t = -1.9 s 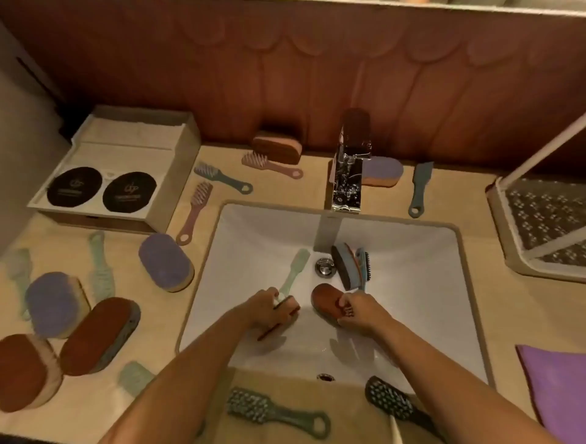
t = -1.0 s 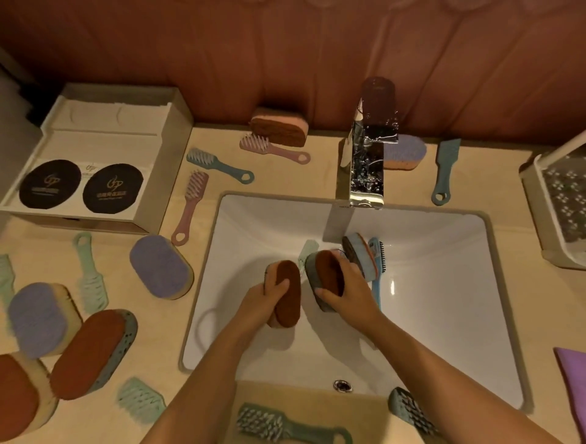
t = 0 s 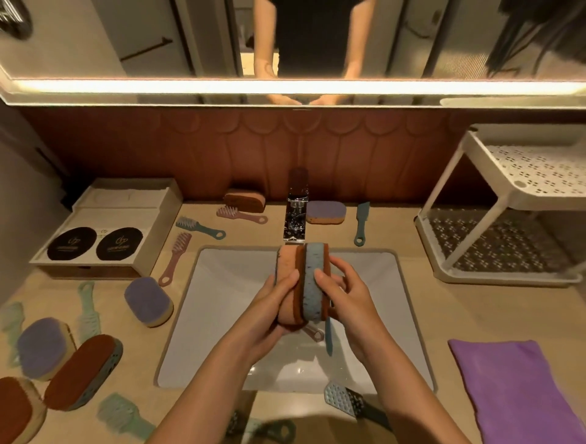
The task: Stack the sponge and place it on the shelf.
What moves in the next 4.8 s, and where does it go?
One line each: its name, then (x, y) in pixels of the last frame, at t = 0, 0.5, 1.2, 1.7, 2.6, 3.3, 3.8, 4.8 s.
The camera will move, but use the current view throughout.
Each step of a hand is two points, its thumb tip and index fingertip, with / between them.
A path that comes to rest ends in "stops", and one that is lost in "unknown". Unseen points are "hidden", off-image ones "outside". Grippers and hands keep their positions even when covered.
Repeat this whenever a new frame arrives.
orange sponge with brown pad: (290, 283) (322, 287) (358, 254) (410, 167) (543, 115) hidden hidden hidden
blue sponge with brown pad: (316, 281) (349, 291) (362, 286) (411, 197) (541, 142) (519, 140) (521, 138) (524, 140)
left hand: (300, 272)/(305, 262) (347, 285)/(344, 271) (367, 267)/(350, 220) (416, 204)/(402, 135) (529, 147)/(510, 117) (505, 141)/(485, 123) (514, 140)/(484, 115) (319, 208)/(318, 207)
right hand: (314, 271)/(322, 252) (346, 283)/(353, 257) (375, 240)/(369, 239) (427, 163)/(405, 176) (570, 122)/(558, 123) (549, 124)/(535, 133) (544, 126)/(562, 124) (374, 215)/(367, 203)

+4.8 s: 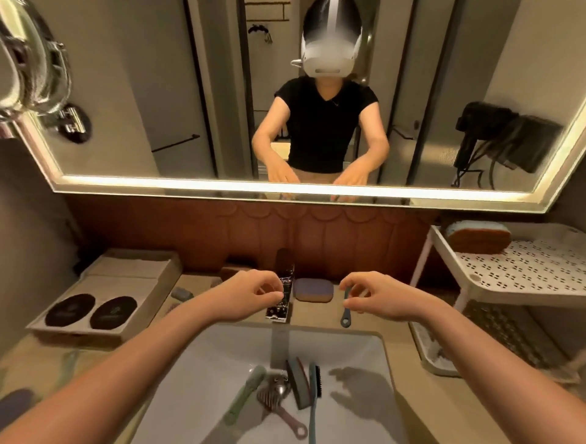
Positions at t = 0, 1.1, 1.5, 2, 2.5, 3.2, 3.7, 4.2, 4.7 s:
orange sponge with brown and purple faces: (235, 270) (242, 275) (244, 277) (244, 261) (237, 272) (254, 344) (261, 353) (261, 347) (280, 326)
orange sponge with purple and brown faces: (313, 290) (313, 288) (311, 289) (319, 276) (308, 276) (284, 340) (290, 347) (282, 361) (281, 362)
left hand: (286, 292)/(287, 291) (242, 278)/(241, 258) (243, 277)/(245, 259) (242, 261)/(241, 247) (230, 248)/(229, 257) (240, 303)/(277, 316) (262, 333)/(286, 325) (281, 367)/(278, 327) (281, 330)/(270, 297)
right hand: (336, 301)/(333, 289) (306, 295)/(309, 272) (304, 291)/(304, 268) (311, 275)/(323, 259) (319, 260)/(304, 264) (291, 317)/(277, 312) (299, 327)/(279, 328) (309, 317)/(310, 298) (278, 310)/(284, 305)

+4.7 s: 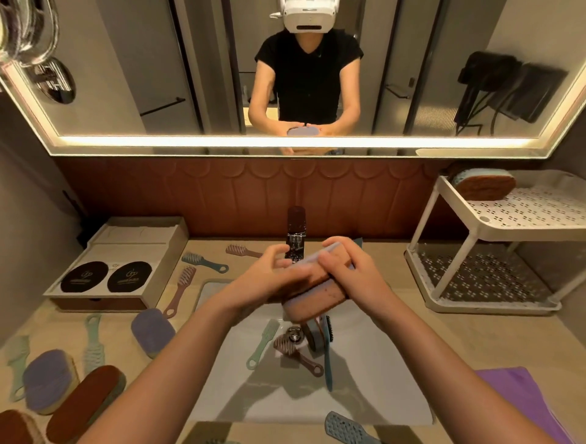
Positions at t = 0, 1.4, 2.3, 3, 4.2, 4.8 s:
orange sponge with brown and purple faces: (311, 270) hidden (425, 197) (502, 173) (496, 181) (496, 184)
orange sponge with purple and brown faces: (317, 299) hidden (422, 226) (503, 200) (498, 204) (504, 202)
left hand: (320, 269)/(298, 246) (322, 263)/(326, 281) (426, 195)/(433, 199) (497, 174)/(475, 168) (501, 188)/(483, 173) (432, 203)/(423, 209)
right hand: (315, 251)/(317, 248) (337, 266)/(337, 282) (456, 200)/(442, 187) (529, 175)/(525, 169) (528, 171)/(538, 179) (448, 196)/(447, 202)

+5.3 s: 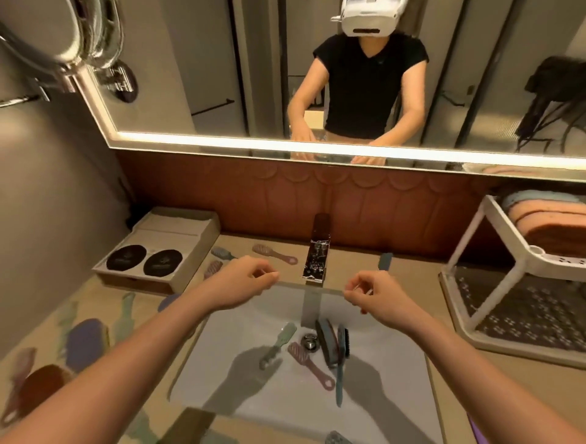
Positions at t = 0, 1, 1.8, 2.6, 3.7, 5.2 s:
yellow sponge with purple face: (168, 302) (173, 307) (174, 310) (187, 304) (301, 320) (321, 295)
blue sponge with dark brown pad: (327, 341) (314, 334) (309, 327) (278, 328) (326, 328) (334, 326)
left hand: (281, 273)/(280, 280) (199, 315)/(178, 295) (198, 333)/(184, 311) (204, 309)/(175, 288) (312, 322)/(309, 305) (329, 274)/(319, 277)
right hand: (341, 292)/(344, 297) (313, 343)/(313, 327) (300, 338)/(304, 331) (281, 326)/(275, 325) (333, 323)/(343, 294) (346, 280)/(341, 285)

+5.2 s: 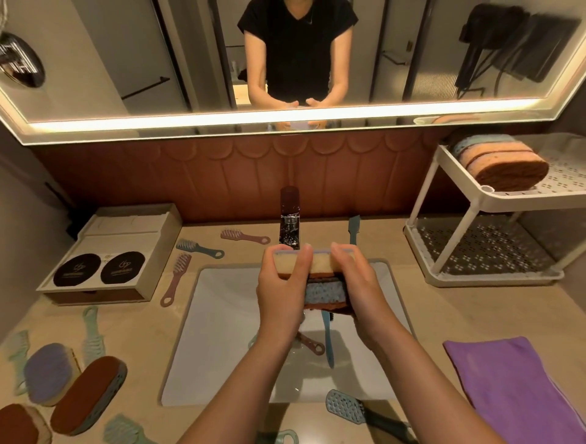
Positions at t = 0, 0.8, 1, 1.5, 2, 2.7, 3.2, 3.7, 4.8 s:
yellow sponge with purple face: (309, 263) (338, 247) (347, 234) (414, 180) (519, 115) outside (558, 133) (530, 136) hidden
blue sponge with dark brown pad: (323, 292) (340, 285) (349, 267) (410, 216) (513, 156) outside (549, 156) (528, 155) (548, 144)
left hand: (311, 242)/(301, 247) (332, 244)/(334, 259) (342, 224)/(337, 239) (402, 178)/(396, 179) (508, 112)/(486, 116) (537, 150)/(514, 129) (533, 151)/(514, 128) (534, 149)/(513, 128) (504, 157)/(494, 166)
right hand: (329, 245)/(323, 251) (343, 250)/(342, 263) (351, 222)/(348, 236) (441, 180)/(423, 177) (565, 118)/(530, 121) outside (582, 128)/outside (552, 125)/(547, 133) (538, 137)/(527, 140)

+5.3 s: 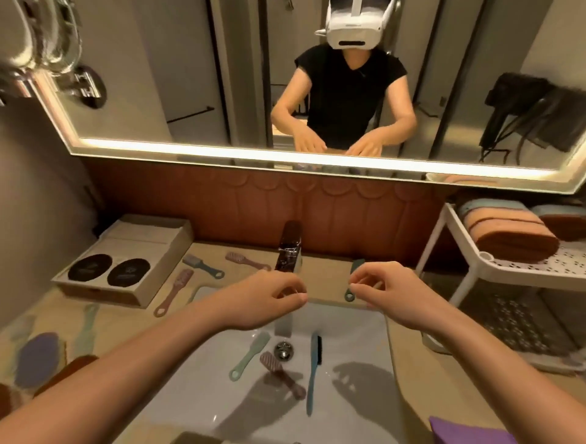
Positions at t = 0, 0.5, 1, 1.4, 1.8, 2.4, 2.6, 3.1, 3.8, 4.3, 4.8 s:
yellow sponge with brown pad: (7, 401) (7, 401) outside outside (4, 408) (19, 368) (74, 348) (162, 336) (266, 315) (292, 286) (292, 276)
blue sponge with red-brown pad: (68, 373) (68, 373) (68, 373) (42, 404) (50, 387) (56, 335) (81, 330) (180, 329) (284, 321) (289, 324) (289, 305)
left hand: (311, 293)/(313, 291) (123, 378)/(129, 372) outside (4, 396)/outside (14, 395)/outside (8, 349)/outside (60, 329)/(62, 322) (144, 327)/(158, 305) (280, 320)/(267, 287) (290, 314)/(292, 274) (282, 255)/(278, 253)
right hand: (346, 283)/(345, 285) (177, 352)/(178, 356) (73, 396)/(78, 368) (58, 403)/(36, 376) (62, 397)/(53, 361) (35, 331)/(57, 314) (64, 320)/(80, 308) (166, 308)/(184, 295) (294, 296)/(275, 291) (280, 272)/(282, 267) (303, 263)/(302, 266)

